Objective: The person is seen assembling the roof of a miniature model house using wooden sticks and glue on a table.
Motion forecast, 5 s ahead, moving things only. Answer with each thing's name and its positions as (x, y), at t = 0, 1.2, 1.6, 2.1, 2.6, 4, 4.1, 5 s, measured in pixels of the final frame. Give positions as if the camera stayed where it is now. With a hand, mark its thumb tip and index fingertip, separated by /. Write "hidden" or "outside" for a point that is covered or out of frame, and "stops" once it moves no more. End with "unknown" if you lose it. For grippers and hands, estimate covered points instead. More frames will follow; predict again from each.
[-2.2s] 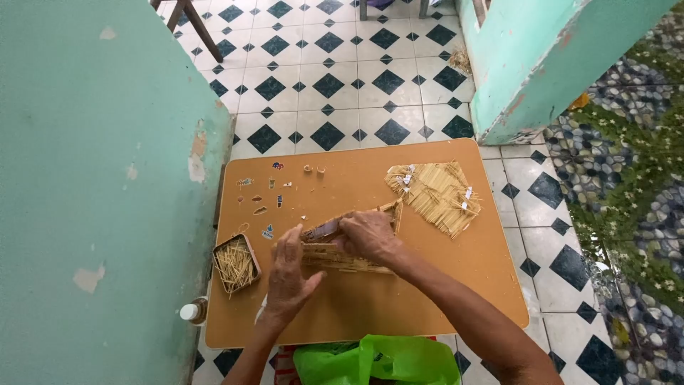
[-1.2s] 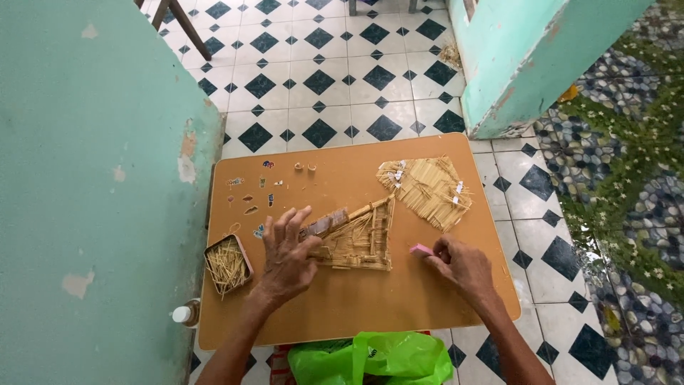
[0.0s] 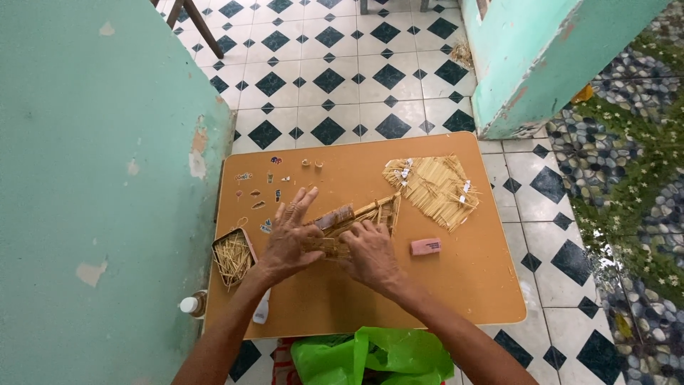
left hand: (322, 254)/(321, 239) (319, 258)/(320, 248) (316, 258)/(316, 248) (316, 259)/(313, 248) (311, 257)/(312, 250) (310, 264)/(311, 250) (311, 266)/(309, 244) (318, 227)/(318, 219)
right hand: (342, 265)/(345, 244) (333, 258)/(335, 252) (343, 263)/(338, 253) (336, 258)/(336, 255) (335, 255)/(336, 256) (334, 256)/(333, 256) (332, 256)/(332, 256) (341, 255)/(335, 247)

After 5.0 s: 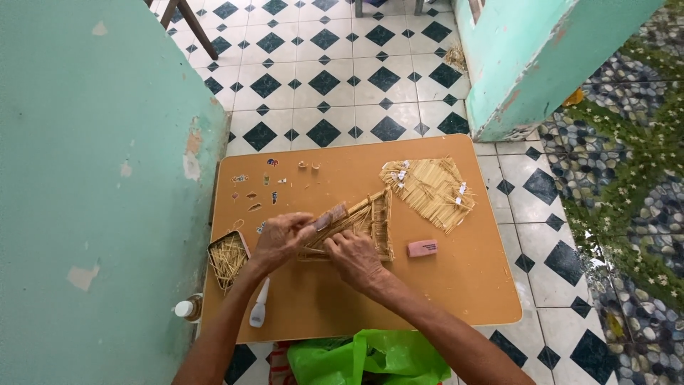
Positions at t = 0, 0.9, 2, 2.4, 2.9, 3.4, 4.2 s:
flat wooden-stick roof panel: (431, 191) (431, 191) (431, 191) (431, 191) (436, 188) (442, 190) (460, 179)
miniature wooden-stick house frame: (354, 230) (362, 222) (367, 202) stops
left hand: (316, 229)/(316, 221) (337, 216)/(342, 213) (395, 178)/(396, 161) (401, 182)/(397, 173) (399, 175)/(396, 166) (396, 166)/(405, 165) (424, 150)/(427, 152)
right hand: (339, 257)/(333, 249) (341, 258)/(331, 244) (423, 174)/(417, 165) (429, 166)/(421, 153) (451, 185)/(461, 170) (458, 178)/(459, 172) (484, 162)/(481, 156)

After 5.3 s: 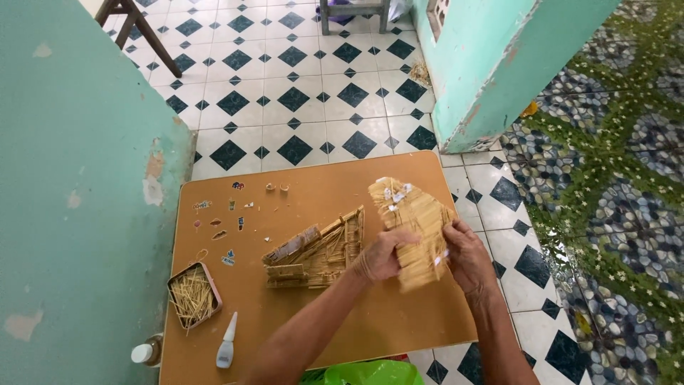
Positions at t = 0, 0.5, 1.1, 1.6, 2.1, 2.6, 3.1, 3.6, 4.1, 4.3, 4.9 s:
flat wooden-stick roof panel: (414, 230) (410, 243) (406, 248) (399, 240) (387, 231) (386, 234) (383, 233) (386, 218) (379, 224) (378, 226) (386, 228)
left hand: (429, 234)/(438, 223) (407, 256)/(415, 247) (414, 251)/(421, 242) (403, 239)/(411, 226) (388, 239)/(392, 228) (385, 242)/(391, 233) (378, 241)/(384, 236) (381, 229)/(389, 229) (380, 222)/(391, 221) (378, 215)/(389, 218) (383, 222)/(395, 220)
right hand: (440, 224)/(441, 218) (427, 234)/(438, 225) (431, 237)/(436, 231) (436, 227)/(440, 226) (438, 227)/(440, 222) (415, 212)/(421, 209) (436, 219)/(437, 214) (389, 233)/(391, 224) (401, 227)/(404, 228) (426, 223)/(429, 221) (418, 233)/(417, 225)

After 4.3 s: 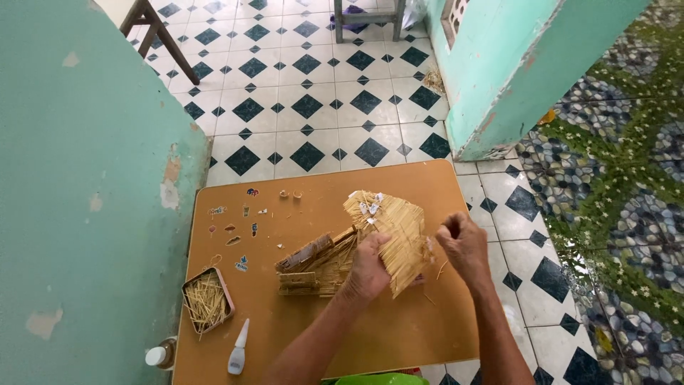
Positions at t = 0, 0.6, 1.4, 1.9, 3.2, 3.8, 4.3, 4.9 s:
flat wooden-stick roof panel: (392, 236) (400, 238) (398, 239) (395, 237) (406, 244) (412, 263) (430, 294) (433, 297)
left hand: (392, 225)/(404, 228) (397, 232)/(409, 230) (395, 242)/(405, 237) (390, 237)/(401, 233) (396, 244)/(407, 240) (419, 258)/(419, 252) (424, 280)/(410, 287) (418, 294)/(405, 293)
right hand: (441, 234)/(443, 231) (432, 244)/(432, 235) (431, 238)/(434, 236) (446, 241)/(451, 238) (452, 239)/(454, 236) (420, 243)/(407, 229) (411, 245)/(410, 237) (439, 229)/(440, 223)

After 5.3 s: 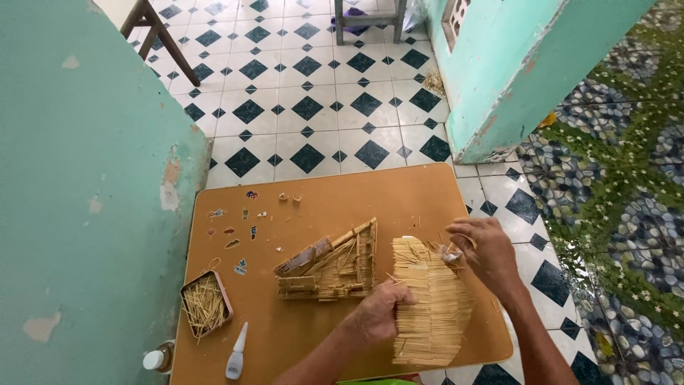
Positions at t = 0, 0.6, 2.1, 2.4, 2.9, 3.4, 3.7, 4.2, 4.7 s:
left hand: (416, 298)/(397, 293) (427, 307)/(433, 298) (417, 310)/(434, 301) (417, 303)/(401, 304) (415, 302)/(436, 296) (414, 300)/(410, 305) (418, 291)/(434, 299) (416, 295)/(431, 296) (413, 302)/(417, 288)
right hand: (451, 238)/(450, 228) (423, 252)/(424, 255) (451, 241)/(456, 236) (449, 252)/(448, 246) (439, 253)/(439, 256) (461, 249)/(459, 244) (434, 261)/(431, 240) (422, 266)/(418, 257) (412, 263)/(410, 250)

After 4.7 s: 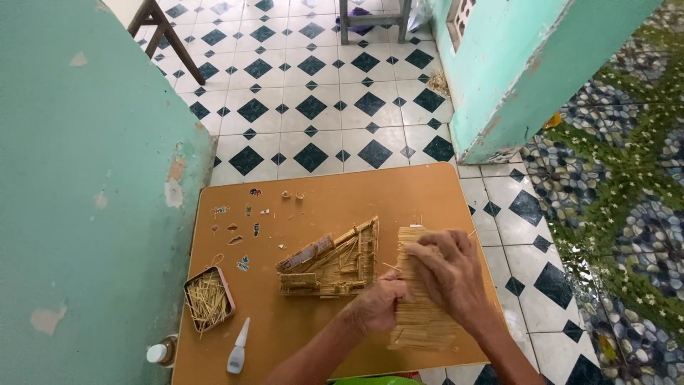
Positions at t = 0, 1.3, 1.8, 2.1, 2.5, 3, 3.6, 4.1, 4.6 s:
flat wooden-stick roof panel: (424, 291) (346, 234) (339, 221) (331, 241) (335, 244) (353, 183) (361, 186) (378, 190) (375, 191)
left hand: (413, 300)/(418, 285) (337, 218)/(354, 187) (326, 206)/(340, 178) (321, 214)/(342, 199) (333, 214)/(353, 207) (346, 158)/(355, 141) (353, 170)/(353, 148) (381, 175)/(380, 160) (317, 288)/(324, 220)
right hand: (413, 260)/(410, 247) (388, 231)/(379, 225) (378, 235)/(365, 229) (352, 268)/(346, 252) (357, 270)/(352, 252) (377, 197)/(376, 184) (389, 194)/(392, 185) (400, 208)/(406, 206) (377, 263)/(388, 241)

